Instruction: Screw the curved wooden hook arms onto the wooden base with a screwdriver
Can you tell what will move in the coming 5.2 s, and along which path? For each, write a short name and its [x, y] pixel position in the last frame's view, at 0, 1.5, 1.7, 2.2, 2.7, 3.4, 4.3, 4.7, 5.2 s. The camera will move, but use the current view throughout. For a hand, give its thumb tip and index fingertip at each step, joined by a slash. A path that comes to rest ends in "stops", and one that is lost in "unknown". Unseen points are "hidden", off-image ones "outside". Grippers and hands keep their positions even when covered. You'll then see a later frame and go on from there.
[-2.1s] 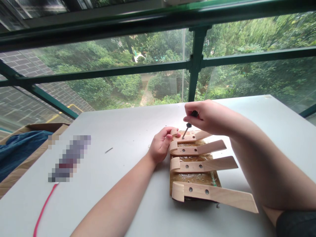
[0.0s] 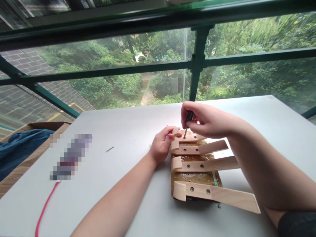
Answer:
right hand: [190, 126]/[185, 124] [184, 126]/[194, 120] [184, 122]/[188, 117] [191, 124]/[187, 124] [191, 124]/[191, 119] [184, 120]/[187, 120] [194, 124]/[187, 122] [191, 123]/[189, 121] [187, 120]/[189, 117]

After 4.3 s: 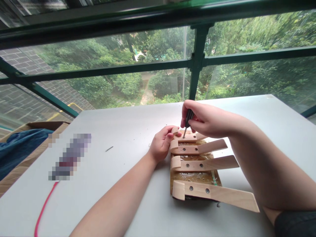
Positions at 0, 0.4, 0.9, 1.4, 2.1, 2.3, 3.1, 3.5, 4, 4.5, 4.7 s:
right hand: [193, 124]/[186, 121] [190, 122]/[188, 120] [186, 119]/[189, 117] [184, 120]/[181, 111] [184, 121]/[174, 111] [179, 122]/[177, 117] [186, 116]/[170, 109] [180, 120]/[180, 116] [181, 116]/[182, 118] [190, 122]/[177, 121] [190, 121]/[178, 119]

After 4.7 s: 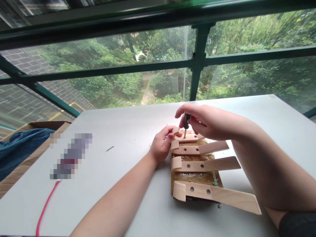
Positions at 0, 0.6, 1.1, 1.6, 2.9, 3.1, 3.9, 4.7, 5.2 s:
right hand: [191, 121]/[178, 119] [187, 123]/[179, 119] [184, 125]/[192, 121] [184, 124]/[193, 122] [192, 125]/[184, 123] [190, 125]/[184, 123] [188, 126]/[191, 122] [193, 125]/[188, 124] [188, 127]/[191, 123]

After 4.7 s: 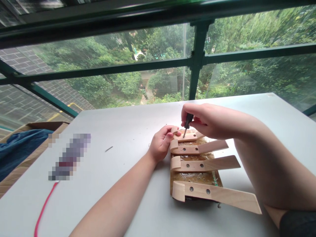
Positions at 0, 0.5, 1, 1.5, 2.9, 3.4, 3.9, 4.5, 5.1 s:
small black-handled screwdriver: [188, 122] [187, 122] [185, 121] [185, 121] [184, 121] [181, 122] [186, 121] stops
right hand: [192, 124]/[187, 124] [187, 126]/[190, 122] [184, 126]/[188, 121] [184, 126]/[187, 121] [183, 125]/[187, 122] [183, 126]/[172, 119] [183, 126]/[188, 122] [184, 124]/[177, 118] [188, 123]/[186, 122]

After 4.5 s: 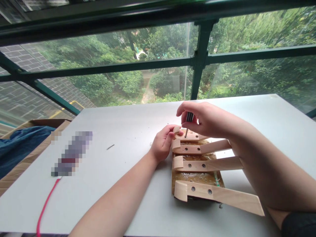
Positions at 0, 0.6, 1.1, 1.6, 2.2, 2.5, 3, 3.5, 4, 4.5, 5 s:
right hand: [187, 124]/[180, 117] [191, 122]/[189, 122] [190, 122]/[191, 122] [194, 118]/[190, 118] [188, 114]/[197, 119] [186, 123]/[182, 123] [194, 123]/[185, 122] [191, 123]/[196, 123] [198, 120]/[192, 117] [196, 123]/[200, 122] [188, 116]/[188, 117]

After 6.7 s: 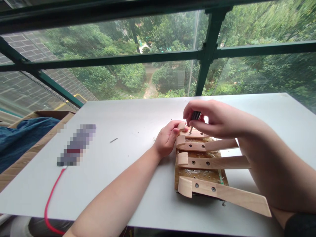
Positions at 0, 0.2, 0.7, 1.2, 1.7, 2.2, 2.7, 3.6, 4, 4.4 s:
right hand: [195, 124]/[188, 122] [206, 125]/[191, 125] [201, 123]/[193, 122] [191, 122]/[204, 117] [196, 128]/[187, 126] [202, 122]/[193, 123] [194, 127]/[205, 120] [199, 123]/[188, 122] [195, 128]/[193, 128] [189, 127]/[201, 123]

